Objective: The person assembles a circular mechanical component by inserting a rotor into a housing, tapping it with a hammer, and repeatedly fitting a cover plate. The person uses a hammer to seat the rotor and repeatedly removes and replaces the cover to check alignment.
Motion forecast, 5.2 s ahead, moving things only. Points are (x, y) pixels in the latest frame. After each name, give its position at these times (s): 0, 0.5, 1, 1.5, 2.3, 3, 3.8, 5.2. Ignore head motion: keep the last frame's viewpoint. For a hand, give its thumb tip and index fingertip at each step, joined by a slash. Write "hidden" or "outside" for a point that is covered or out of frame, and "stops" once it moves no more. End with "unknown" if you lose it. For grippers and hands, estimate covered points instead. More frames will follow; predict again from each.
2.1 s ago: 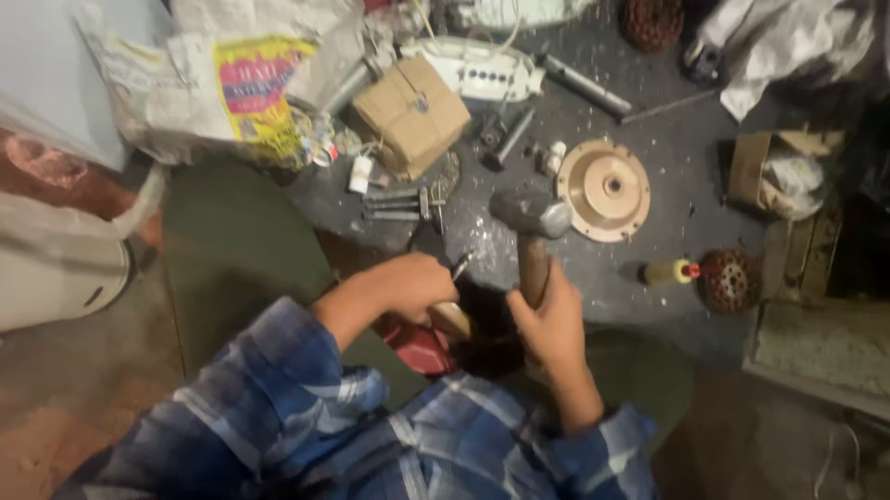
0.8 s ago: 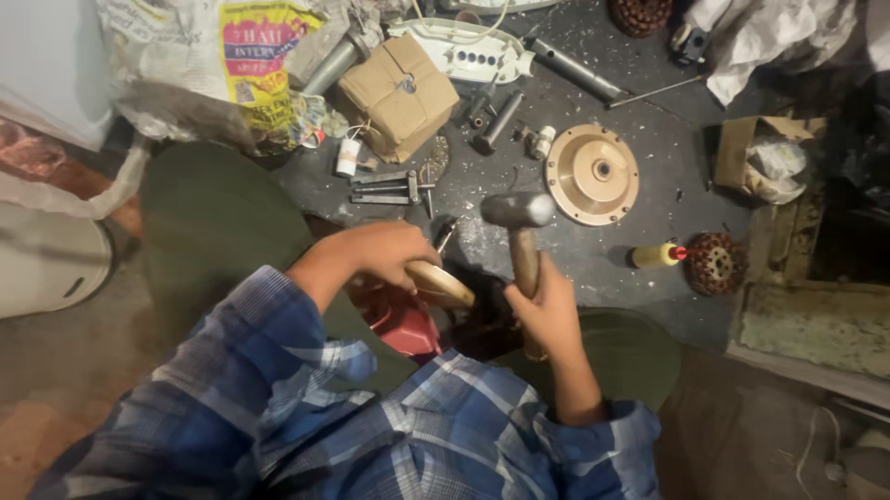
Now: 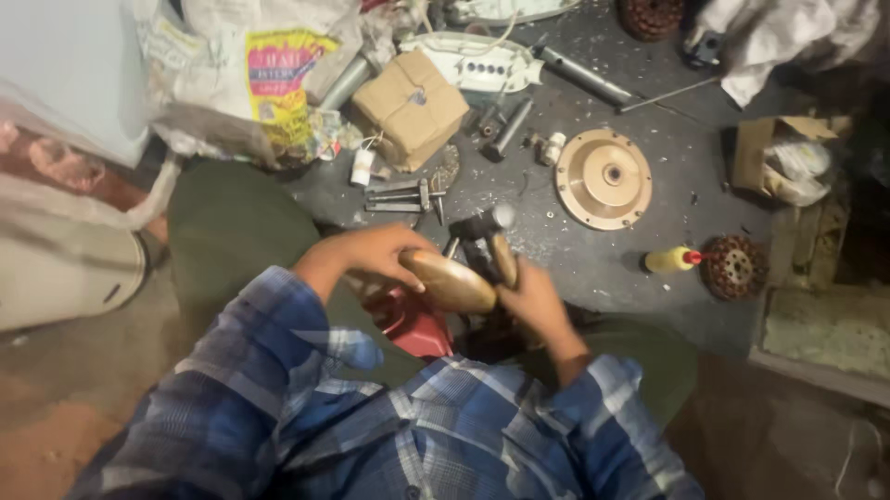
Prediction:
hammer with wooden handle: (499, 247) (570, 236) (592, 245) stops
tan round cover plate: (604, 179) (604, 179) (604, 179) (604, 179) (597, 168) (624, 187) (647, 183) (660, 212)
round metal motor housing: (448, 281) (453, 298) (499, 304) (523, 270) (520, 261) (544, 258) (535, 270) (506, 309)
copper-wound rotor with shaft: (453, 247) (448, 277) (484, 278) (496, 244) (491, 249) (491, 253) (496, 253) (497, 259)
left hand: (417, 291)/(439, 265) (419, 302)/(443, 280) (431, 305)/(476, 285) (457, 261)/(480, 257) (477, 272)/(488, 223) (498, 251)/(507, 238) (512, 244)/(516, 228) (526, 232)/(528, 221)
right hand: (499, 284)/(510, 263) (550, 266)/(571, 246) (521, 261)/(509, 270) (606, 209)/(643, 199) (611, 156)/(648, 127) (624, 178)/(649, 158) (606, 192)/(666, 165) (678, 242)/(666, 224)

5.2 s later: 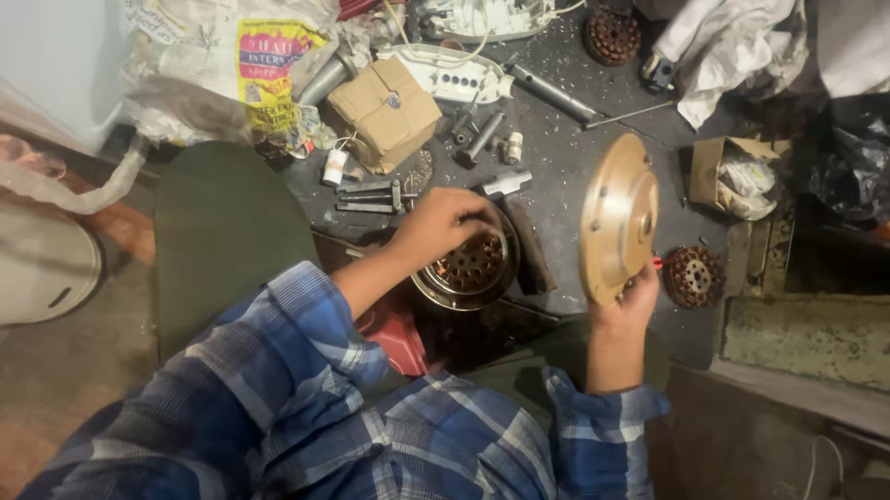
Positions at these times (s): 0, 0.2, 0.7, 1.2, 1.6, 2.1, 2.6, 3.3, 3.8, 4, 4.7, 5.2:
tan round cover plate: (620, 219) (610, 224) (600, 225) (591, 231) (579, 234) (565, 236) (536, 239) (484, 237) stops
round metal motor housing: (463, 258) (493, 257) stops
left hand: (494, 231)/(496, 221) (479, 213)/(490, 197) (461, 235)/(475, 220) (459, 224)/(475, 216) (458, 227)/(488, 199) (492, 236)/(482, 203) (462, 213)/(479, 179) (458, 198)/(465, 174) (457, 200)/(465, 182) (454, 199)/(461, 184) (456, 197)/(465, 181) (459, 196)/(456, 161)
right hand: (638, 248)/(626, 232) (637, 242)/(621, 224) (632, 241)/(616, 221) (632, 240)/(613, 220) (629, 237)/(608, 218) (614, 239)/(593, 219) (594, 235)/(572, 220) (548, 234)/(534, 221) (538, 235)/(519, 226) stops

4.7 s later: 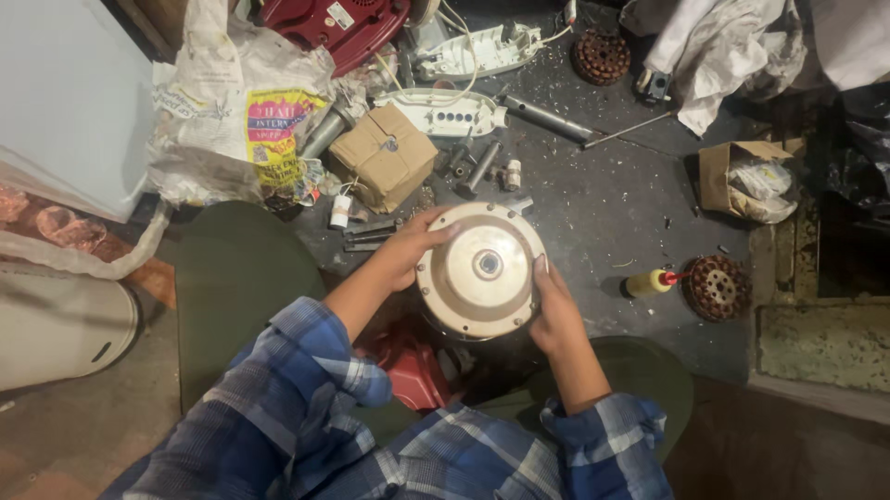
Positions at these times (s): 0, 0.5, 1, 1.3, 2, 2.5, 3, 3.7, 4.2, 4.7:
tan round cover plate: (481, 269) (485, 266) (484, 266) (484, 267) (573, 219) stops
round metal motor housing: (463, 335) (463, 335) (463, 335) (463, 335) (463, 335) (463, 335) (463, 335) (463, 335) (468, 282) (463, 268)
left hand: (457, 228)/(466, 211) (459, 228)/(454, 194) (483, 297)/(499, 237) (479, 294)/(496, 236) (432, 245)/(421, 216) (443, 269)/(434, 231) (482, 273)/(491, 258) (465, 274)/(486, 250) (432, 283)/(400, 303) (430, 278)/(425, 274)
right hand: (542, 259)/(523, 251) (544, 261)/(527, 256) (539, 264)/(524, 261) (541, 264)/(524, 259) (631, 248)/(604, 226) (591, 240)/(576, 239) (509, 279)/(513, 253) (483, 276)/(490, 261) (478, 278)/(480, 260) (502, 272)/(505, 266)

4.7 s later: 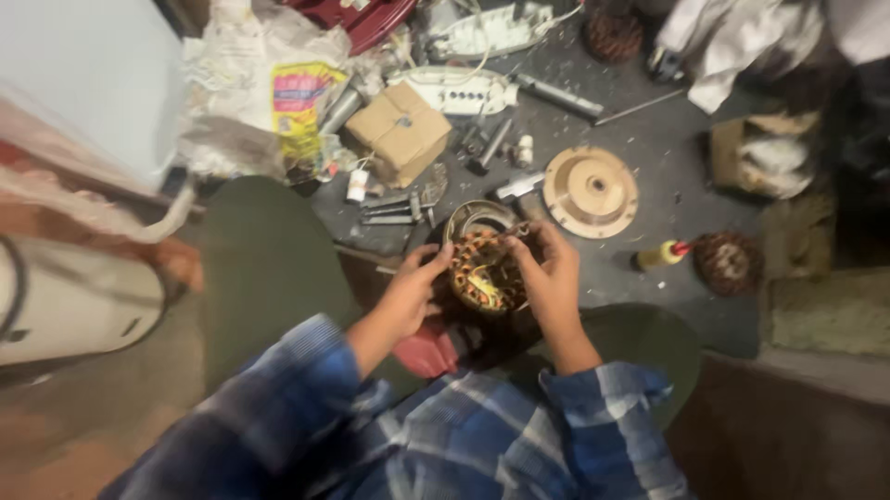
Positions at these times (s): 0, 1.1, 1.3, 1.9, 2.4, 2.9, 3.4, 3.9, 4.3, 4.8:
hammer with wooden handle: (531, 208) (531, 208) (531, 208) (531, 208) (531, 208) (533, 206) (488, 287) (463, 277) (511, 246) (476, 257)
round metal motor housing: (476, 236) (473, 217) (467, 176) (456, 170) (456, 170) (456, 170) (456, 170) (456, 170) (503, 161) (517, 163)
copper-wound rotor with shaft: (487, 272) (599, 226) (594, 225) (505, 264) (414, 270) (390, 270) (395, 273) (405, 282) (406, 280) (409, 273)
left hand: (443, 250)/(438, 250) (444, 233)/(416, 208) (447, 196)/(421, 180) (496, 316)/(459, 210) (428, 288)/(404, 229) (401, 260)/(375, 239) (421, 291)/(376, 241) (411, 267)/(378, 256) (413, 265)/(383, 259) (433, 299)/(383, 239)
right hand: (514, 243)/(516, 237) (672, 234)/(662, 231) (663, 234)/(657, 229) (566, 246)/(555, 244) (485, 240)/(473, 241) (530, 231)/(551, 200) (487, 307)/(490, 297) (468, 300)/(479, 282) (513, 266)/(525, 258) (483, 285)/(499, 265)

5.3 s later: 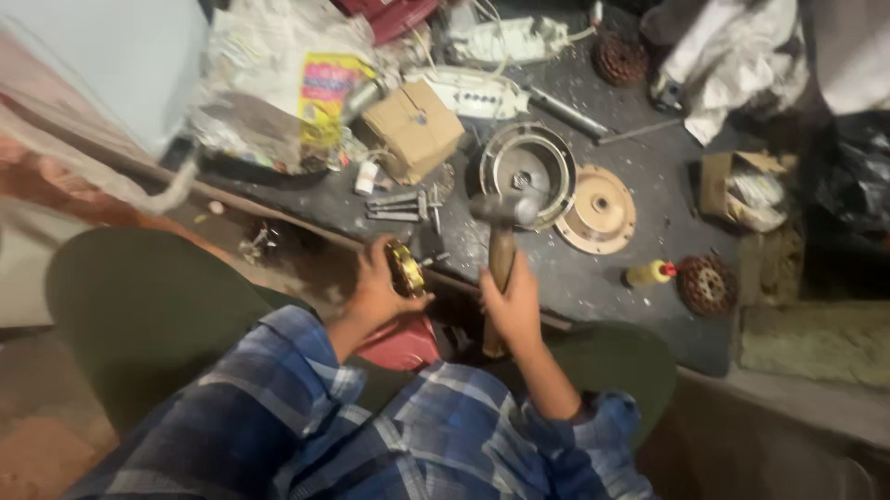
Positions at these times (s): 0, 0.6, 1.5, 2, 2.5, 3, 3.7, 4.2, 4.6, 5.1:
hammer with wooden handle: (501, 253) (509, 257) (507, 264) (489, 256) (482, 252) (502, 244) (473, 259) (578, 279) (579, 267) (609, 259)
copper-wound rotor with shaft: (405, 269) (411, 266) (402, 274) (405, 279) (397, 277) (404, 275) (409, 271) (414, 269) (433, 300) (430, 278)
left hand: (428, 301)/(390, 237) (401, 310)/(429, 259) (427, 286)/(384, 236) (391, 244)/(410, 266) (376, 235)/(413, 277) (406, 253)/(382, 258) (428, 298)/(397, 227) (395, 243)/(370, 238) (412, 293)/(417, 294) (405, 269)/(409, 251)
right hand: (485, 278)/(498, 268) (490, 282)/(503, 268) (490, 282)/(511, 263) (476, 275)/(499, 245) (465, 275)/(484, 254) (482, 266)/(498, 264) (461, 282)/(480, 266) (562, 272)/(556, 278) (573, 249)/(558, 255) (575, 255)/(592, 271)

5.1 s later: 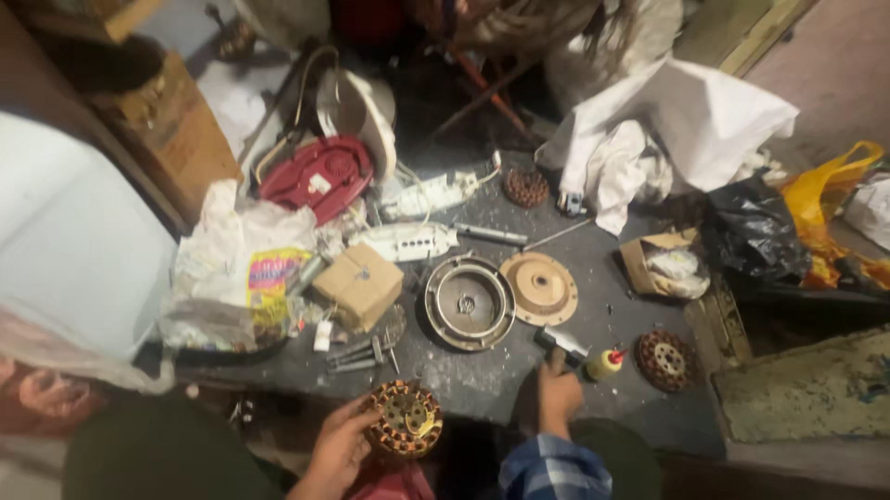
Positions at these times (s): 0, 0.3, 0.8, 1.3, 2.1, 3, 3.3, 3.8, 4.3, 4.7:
hammer with wooden handle: (558, 361) (534, 374) stops
round metal motor housing: (469, 301) (469, 301) (469, 301) (470, 304) (468, 362) (471, 362) (470, 359) (471, 363) stops
copper-wound rotor with shaft: (405, 418) (415, 389) (458, 381) (564, 364) (472, 353) (473, 358) (470, 355) (471, 357) (471, 364) (473, 366)
left hand: (376, 415)/(380, 395) (389, 388)/(390, 370) (437, 368)/(431, 352) (461, 318)/(422, 278) (449, 395)/(441, 328) (460, 384)/(449, 333) (457, 379)/(440, 324) (452, 359)/(437, 347) (448, 350)/(435, 344) (455, 363)/(448, 329)
right hand: (542, 358)/(564, 370) (460, 390)/(465, 361) (481, 365)/(488, 370) (590, 356)/(569, 337) (488, 349)/(486, 345) (485, 357)/(483, 353) (477, 355)/(479, 346) (484, 350)/(490, 340) (485, 361)/(491, 347) (482, 364)/(494, 342)

